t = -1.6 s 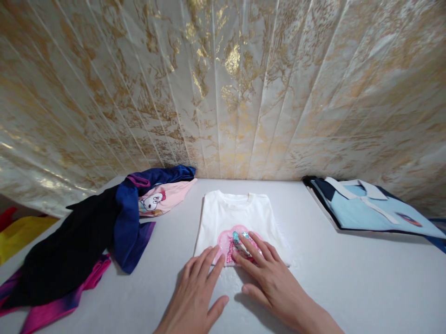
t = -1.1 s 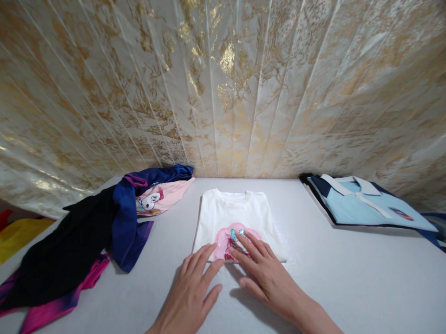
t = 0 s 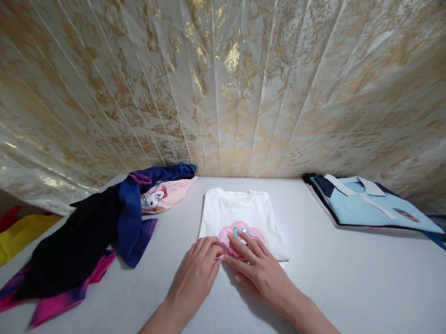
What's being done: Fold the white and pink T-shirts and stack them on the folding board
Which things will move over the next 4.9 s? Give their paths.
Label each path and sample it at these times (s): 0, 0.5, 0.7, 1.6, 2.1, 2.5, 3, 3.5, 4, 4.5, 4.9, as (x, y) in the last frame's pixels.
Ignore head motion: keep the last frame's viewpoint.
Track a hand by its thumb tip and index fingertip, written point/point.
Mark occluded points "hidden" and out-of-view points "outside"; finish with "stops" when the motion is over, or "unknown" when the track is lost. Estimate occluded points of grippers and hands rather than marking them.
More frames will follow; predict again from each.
left hand: (216, 259)/(224, 258) (220, 260)/(228, 257) (228, 260)/(233, 258) (230, 250)/(237, 254) (234, 254)/(247, 252) (234, 261)/(252, 254) (242, 276)/(256, 256) (267, 317)/(263, 269) (272, 317)/(266, 268) (268, 316)/(261, 268) (260, 312)/(256, 265)
right hand: (241, 273)/(223, 260) (249, 267)/(233, 260) (250, 269)/(232, 262) (268, 261)/(249, 254) (270, 271)/(250, 264) (275, 261)/(259, 253) (281, 267)/(260, 259) (272, 275)/(259, 252) (276, 270)/(263, 251) (270, 265)/(257, 246) (264, 280)/(250, 255)

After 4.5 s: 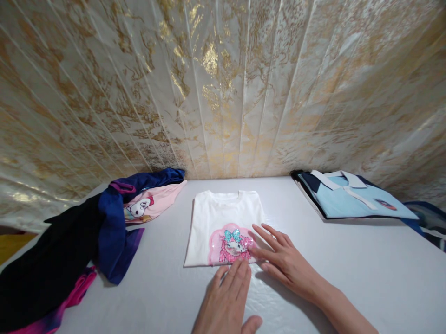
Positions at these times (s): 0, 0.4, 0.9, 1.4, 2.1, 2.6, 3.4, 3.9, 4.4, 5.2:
left hand: (261, 320)/(253, 270) (253, 316)/(247, 268) (246, 313)/(241, 264) (240, 304)/(232, 262) (232, 299)/(219, 254) (232, 298)/(219, 254) (229, 297)/(223, 254) (207, 270)/(226, 254) (204, 272)/(226, 254) (227, 283)/(226, 254)
right hand: (261, 267)/(248, 248) (255, 283)/(241, 258) (250, 275)/(237, 249) (246, 262)/(236, 240) (231, 274)/(219, 248) (224, 258)/(216, 239) (235, 255)/(226, 234) (237, 253)/(229, 232) (232, 243)/(228, 223) (245, 258)/(237, 234)

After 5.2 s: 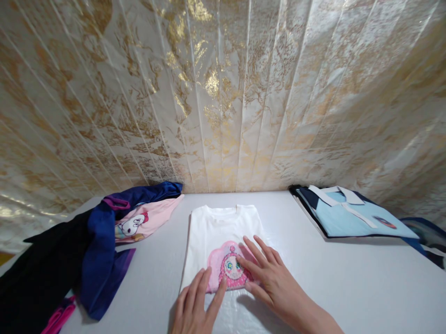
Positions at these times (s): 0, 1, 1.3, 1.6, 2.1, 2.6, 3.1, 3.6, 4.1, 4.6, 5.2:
left hand: (225, 315)/(225, 279) (225, 313)/(223, 276) (222, 319)/(217, 271) (220, 313)/(216, 269) (213, 301)/(210, 263) (210, 300)/(206, 259) (214, 280)/(208, 250) (205, 268)/(210, 247) (222, 279)/(232, 261) (221, 270)/(233, 261) (219, 291)/(226, 269)
right hand: (245, 283)/(237, 255) (253, 287)/(248, 252) (251, 294)/(247, 255) (250, 296)/(244, 257) (232, 318)/(224, 272) (217, 287)/(215, 256) (242, 267)/(234, 246) (235, 267)/(227, 247) (243, 275)/(237, 247) (237, 271)/(232, 247) (250, 288)/(237, 278)

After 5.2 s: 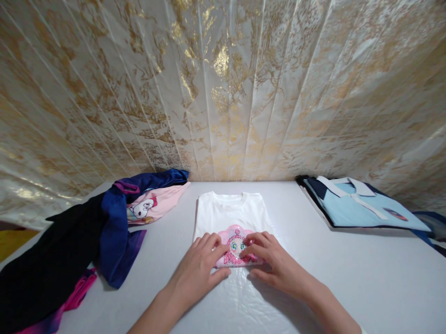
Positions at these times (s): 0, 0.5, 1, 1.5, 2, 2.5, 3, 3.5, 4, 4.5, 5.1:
left hand: (225, 270)/(232, 251) (204, 262)/(225, 252) (203, 259)/(224, 248) (199, 257)/(220, 248) (200, 257)/(221, 247) (193, 263)/(219, 246) (219, 253)/(222, 231) (214, 252)/(214, 231) (204, 249)/(204, 229) (199, 260)/(203, 238) (187, 253)/(194, 242)
right hand: (255, 269)/(243, 259) (258, 259)/(239, 244) (233, 254)/(223, 235) (264, 255)/(250, 237) (238, 254)/(230, 241) (285, 257)/(260, 240) (257, 252)/(249, 235) (257, 251)/(251, 234) (261, 248)/(254, 235) (259, 248)/(253, 237) (197, 200)/(203, 201)

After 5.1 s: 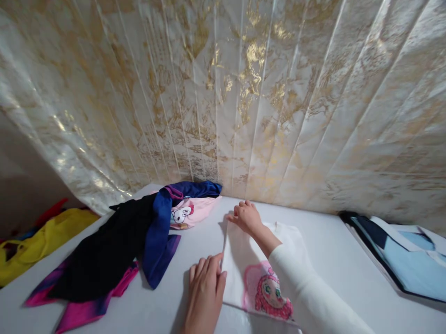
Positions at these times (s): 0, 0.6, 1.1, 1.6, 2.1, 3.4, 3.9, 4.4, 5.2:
white T-shirt with pink cartoon print: (262, 267) (262, 267) (262, 267) (262, 267) (262, 267) outside outside outside (444, 259)
left hand: (219, 270)/(226, 259) (221, 271)/(226, 258) (215, 276)/(224, 263) (240, 241)/(241, 224) (234, 241)/(234, 226) (390, 245)/(387, 215) (417, 248)/(402, 241) unknown
right hand: (229, 215)/(235, 217) (231, 218)/(234, 212) (229, 216)/(233, 214) (276, 234)/(269, 222) (306, 248)/(302, 240) outside/(435, 241) unknown

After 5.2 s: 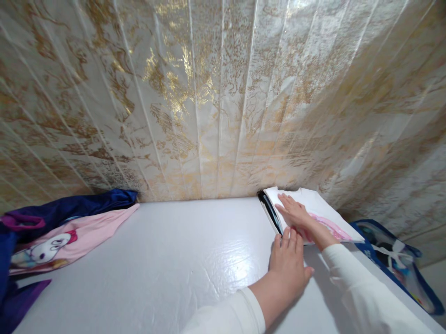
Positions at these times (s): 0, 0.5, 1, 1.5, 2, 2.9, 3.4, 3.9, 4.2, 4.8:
pink T-shirt: (75, 239) (75, 239) (75, 239) (75, 239) (75, 239) outside (216, 263) (191, 272) (194, 289) (172, 287)
navy blue garment with magenta trim: (10, 239) (10, 239) (10, 239) outside outside outside outside outside outside outside
left hand: (315, 268)/(300, 234) (241, 290)/(238, 251) (3, 273)/outside outside (69, 275)/(82, 242) outside/(11, 111) (146, 207)/(149, 216) (106, 228)/(113, 216) (185, 326)/(186, 292) (101, 225)/(109, 226)
right hand: (280, 206)/(280, 196) (257, 216)/(259, 200) (165, 288)/(166, 267) (166, 287)/(165, 271) (168, 288)/(164, 272) (175, 275)/(177, 249) unknown

